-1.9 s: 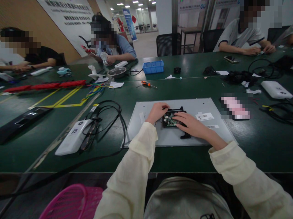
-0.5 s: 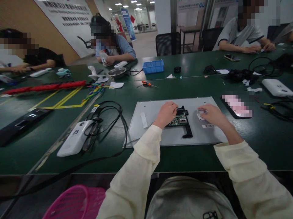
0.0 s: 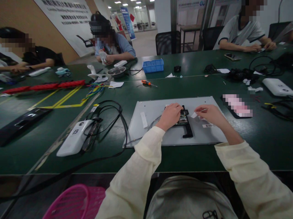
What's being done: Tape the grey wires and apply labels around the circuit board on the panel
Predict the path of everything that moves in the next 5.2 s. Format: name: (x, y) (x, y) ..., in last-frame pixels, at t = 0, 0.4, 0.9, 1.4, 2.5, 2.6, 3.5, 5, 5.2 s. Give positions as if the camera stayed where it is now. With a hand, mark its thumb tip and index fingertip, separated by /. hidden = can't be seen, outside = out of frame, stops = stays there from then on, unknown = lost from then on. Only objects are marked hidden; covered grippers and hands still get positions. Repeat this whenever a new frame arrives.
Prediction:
short white tape strip: (194, 115) (190, 117) stops
grey wires with white connector: (155, 122) (155, 122) (155, 122) (155, 122) hidden hidden hidden (163, 120) (159, 121)
left hand: (180, 111)/(184, 111) (181, 112)/(188, 112) (184, 117)/(190, 118) (182, 116)/(190, 118) (169, 109)/(170, 107) (169, 109)/(170, 107) (167, 107)/(169, 105) (168, 103)/(171, 103) (163, 103)/(165, 104)
right hand: (197, 113)/(195, 112) (192, 116)/(192, 115) (192, 117)/(191, 116) (192, 118)/(190, 117) (192, 116)/(190, 116) (192, 116)/(190, 116) (192, 115)/(190, 116) (192, 114)/(190, 116) (190, 114)/(187, 115)

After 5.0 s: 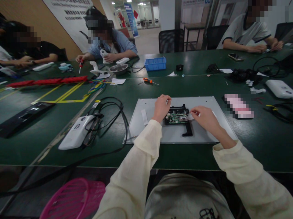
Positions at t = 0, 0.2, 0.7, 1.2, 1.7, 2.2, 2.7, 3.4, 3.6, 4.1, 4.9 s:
long white tape strip: (145, 117) (145, 117) (145, 118) (147, 116) (153, 124) (154, 126) (153, 124) (153, 124) (153, 124) (152, 122) (147, 117)
grey wires with white connector: (163, 117) (159, 119) (156, 120) stops
left hand: (168, 101)/(171, 102) (164, 101)/(166, 102) (144, 115)/(147, 111) (141, 108)/(142, 108) (150, 118)/(152, 118) (152, 126)/(154, 124) (153, 128)/(153, 125) (153, 128)/(153, 123) (153, 128)/(155, 123) (157, 132)/(159, 128) (147, 126)/(150, 125)
right hand: (193, 113)/(191, 115) (190, 113)/(187, 114) (182, 126)/(174, 123) (180, 125)/(174, 122) (162, 142)/(156, 132) (159, 147)/(155, 134) (159, 149)/(155, 138) (160, 145)/(156, 137) (163, 137)/(158, 132) (194, 112)/(191, 109) (194, 117)/(190, 115)

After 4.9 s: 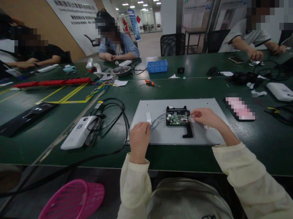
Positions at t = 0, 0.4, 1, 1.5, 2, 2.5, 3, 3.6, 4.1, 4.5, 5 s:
short white tape strip: (191, 119) (201, 112) (201, 113) (200, 113) (200, 113) (200, 114) (200, 113) hidden hidden hidden (200, 113)
grey wires with white connector: (157, 120) (157, 120) (162, 118) (161, 116) (161, 115) (157, 119) (153, 123) stops
left hand: (148, 127)/(151, 126) (148, 126)/(151, 121) (171, 104)/(171, 103) (170, 107)/(171, 106) (167, 102)/(169, 101) (173, 106)/(173, 104) (171, 110)/(172, 107) (168, 110)/(170, 107) stops
right hand: (196, 118)/(191, 117) (206, 112)/(202, 110) (189, 113)/(186, 111) (180, 122)/(176, 117) (183, 118)/(179, 112) (201, 115)/(200, 111) (202, 111)/(201, 112) (179, 107)/(176, 105) (173, 104)/(173, 107) (175, 106)/(175, 107) (173, 108)/(172, 109)

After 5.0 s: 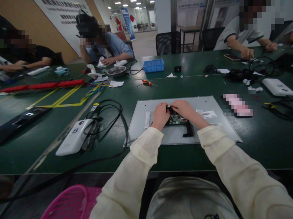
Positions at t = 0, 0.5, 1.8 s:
grey wires with white connector: (151, 123) (151, 124) (157, 120)
left hand: (167, 110)/(169, 107) (167, 109)/(169, 105) (185, 117)/(186, 116)
right hand: (172, 107)/(171, 108) (172, 108)/(170, 106) (198, 110)/(196, 108)

